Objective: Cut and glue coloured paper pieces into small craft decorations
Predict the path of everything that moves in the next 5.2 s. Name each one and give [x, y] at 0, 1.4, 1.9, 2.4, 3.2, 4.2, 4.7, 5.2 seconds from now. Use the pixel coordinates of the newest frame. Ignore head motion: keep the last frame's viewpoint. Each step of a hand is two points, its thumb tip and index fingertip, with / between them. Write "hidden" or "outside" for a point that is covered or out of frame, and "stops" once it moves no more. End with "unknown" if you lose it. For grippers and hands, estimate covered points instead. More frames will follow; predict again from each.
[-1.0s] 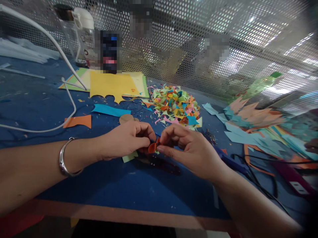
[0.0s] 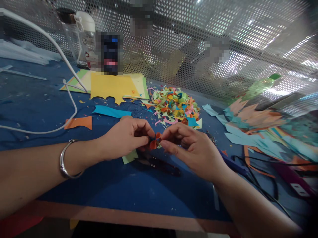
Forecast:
small orange paper decoration: [155, 141] [157, 134] [156, 135] [157, 134] [158, 135] [157, 134] [157, 129] [157, 130]
left hand: [151, 142]/[154, 141] [154, 138]/[151, 134] [153, 139]/[150, 136] [154, 138]/[150, 135] [155, 139]/[151, 137] [154, 138]/[151, 137] [154, 132]/[152, 130] [155, 132]/[153, 132]
right hand: [161, 142]/[163, 142] [162, 141]/[162, 141] [161, 141]/[161, 139] [161, 140]/[161, 137] [161, 141]/[162, 143] [163, 136]/[163, 136] [167, 132]/[166, 134] [167, 132]/[166, 136]

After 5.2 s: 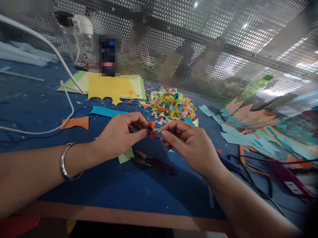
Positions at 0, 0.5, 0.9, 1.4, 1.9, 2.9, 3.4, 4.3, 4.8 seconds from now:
small orange paper decoration: [152, 130] [168, 106] [175, 89] hidden hidden hidden hidden hidden hidden
left hand: [150, 131]/[149, 132] [162, 110]/[160, 111] [170, 91]/[170, 90] [174, 122]/[182, 120] [168, 93]/[170, 96] [168, 96]/[172, 97] [169, 90]/[195, 68] [195, 110]/[193, 102] [190, 103]/[188, 93]
right hand: [162, 131]/[161, 135] [174, 125]/[172, 127] [169, 128]/[166, 127] [178, 119]/[178, 116] [186, 113]/[186, 111] [198, 109]/[200, 108] [199, 108]/[197, 107] [213, 101]/[200, 101] [216, 101]/[202, 99]

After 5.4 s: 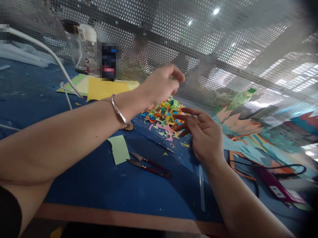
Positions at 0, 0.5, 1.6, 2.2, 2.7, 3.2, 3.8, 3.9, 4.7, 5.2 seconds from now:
blue paper strip: [97, 111] [97, 111] [97, 111] [97, 111] [101, 123] [123, 103] [157, 129] [158, 130] [161, 128] [147, 123]
dark red thread snips: [150, 166] [150, 166] [150, 166] [150, 166] [147, 164] [164, 159] [170, 127] [176, 123] [172, 124] [182, 123]
round brown cardboard template: [118, 125] [118, 125] [118, 125] [118, 125] [118, 125] [118, 125] [128, 129] [130, 129] [151, 137] [150, 135]
left hand: [175, 88]/[182, 84] [140, 128]/[144, 124] [114, 119]/[112, 116] [113, 114]/[112, 111] [109, 126]/[111, 114] [129, 106]/[129, 105] [144, 136]/[142, 134] [130, 130]/[129, 130] [149, 136]/[147, 132] [150, 135]/[149, 120]
right hand: [185, 115]/[182, 112] [165, 133]/[163, 133] [156, 151]/[154, 151] [155, 151]/[154, 151] [148, 167]/[151, 162] [154, 162]/[157, 163] [158, 133]/[163, 140] [166, 128]/[168, 135] [163, 128]/[170, 136] [166, 128]/[172, 123]

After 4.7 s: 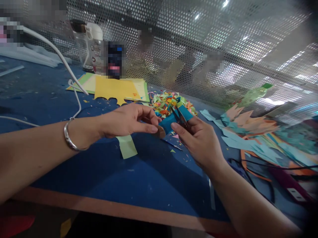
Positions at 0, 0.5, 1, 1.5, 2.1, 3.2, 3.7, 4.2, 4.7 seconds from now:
blue paper strip: [174, 120] [159, 116] [159, 110] [159, 113] [161, 110] [165, 111] [167, 109] [171, 111] [171, 111]
dark red thread snips: [181, 120] [191, 118] [171, 131] [170, 137] [174, 125] [175, 124] [177, 123] [174, 125] [177, 124]
round brown cardboard template: [160, 132] [158, 131] [155, 130] [153, 134] [155, 130] [158, 132] stops
left hand: [158, 131]/[155, 127] [158, 130]/[157, 115] [159, 134]/[156, 125] [157, 136]/[156, 128] [159, 130]/[156, 121] [159, 133]/[154, 119] [159, 133]/[156, 117] stops
right hand: [171, 124]/[178, 132] [175, 123]/[181, 118] [160, 139]/[159, 126] [158, 142]/[156, 129] [163, 130]/[165, 128] [165, 129]/[167, 137] [168, 128]/[172, 138] [165, 132]/[164, 135] [165, 131]/[166, 135]

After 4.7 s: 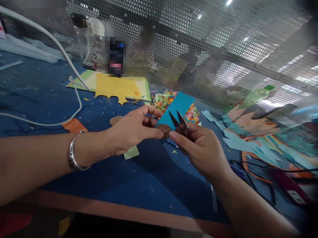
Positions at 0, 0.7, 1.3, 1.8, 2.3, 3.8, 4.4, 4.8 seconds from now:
blue paper strip: [176, 111] [179, 110] [169, 94] [180, 100] [178, 102] [192, 115] [190, 122] [188, 122]
dark red thread snips: [181, 125] [183, 124] [180, 122] [176, 126] [174, 128] [172, 130] [170, 131] hidden
round brown cardboard template: [163, 131] [165, 131] [158, 117] [163, 125] [163, 126] [161, 125] [160, 127] [159, 129]
left hand: [167, 134]/[161, 118] [170, 136]/[162, 134] [164, 120]/[157, 119] [168, 129]/[157, 126] [169, 130]/[158, 127] [163, 130]/[162, 128] [161, 133]/[161, 133] [160, 133]/[160, 134]
right hand: [169, 132]/[170, 136] [170, 131]/[174, 137] [186, 121]/[176, 132] [177, 125]/[177, 141] [177, 126]/[173, 142] [174, 128]/[174, 142] [172, 130]/[174, 145] [171, 129]/[178, 149]

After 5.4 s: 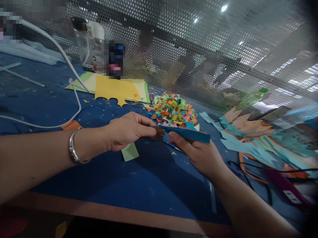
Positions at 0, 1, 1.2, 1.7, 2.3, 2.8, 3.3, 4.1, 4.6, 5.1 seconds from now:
blue paper strip: [185, 134] [185, 132] [186, 130] [185, 129] [184, 128] [191, 127] [189, 129] [192, 126] [185, 128] [191, 126]
dark red thread snips: hidden [166, 129] [169, 126] [171, 130] [168, 127] [177, 124] [175, 128] [177, 122] [169, 129] [169, 130]
round brown cardboard template: [157, 134] [154, 133] [152, 131] [150, 115] [148, 112] [156, 136] [159, 138] [159, 131] stops
small blue paper cutout: hidden hidden [144, 138] [139, 113] [142, 121] [148, 132] [149, 128] [152, 122] stops
left hand: [161, 137]/[162, 137] [157, 136]/[156, 136] [156, 134]/[154, 133] [153, 118]/[153, 116] [150, 114]/[150, 112] [160, 140]/[157, 130] [162, 143]/[159, 129] [165, 133]/[161, 132] [165, 133]/[162, 132] [166, 136]/[161, 133]
right hand: [168, 134]/[172, 146] [169, 130]/[171, 143] [171, 126]/[172, 139] [173, 123]/[167, 140] [172, 126]/[167, 134] [169, 131]/[170, 130] [166, 137]/[168, 135] [178, 123]/[173, 133] [172, 129]/[171, 140] [171, 130]/[172, 147]

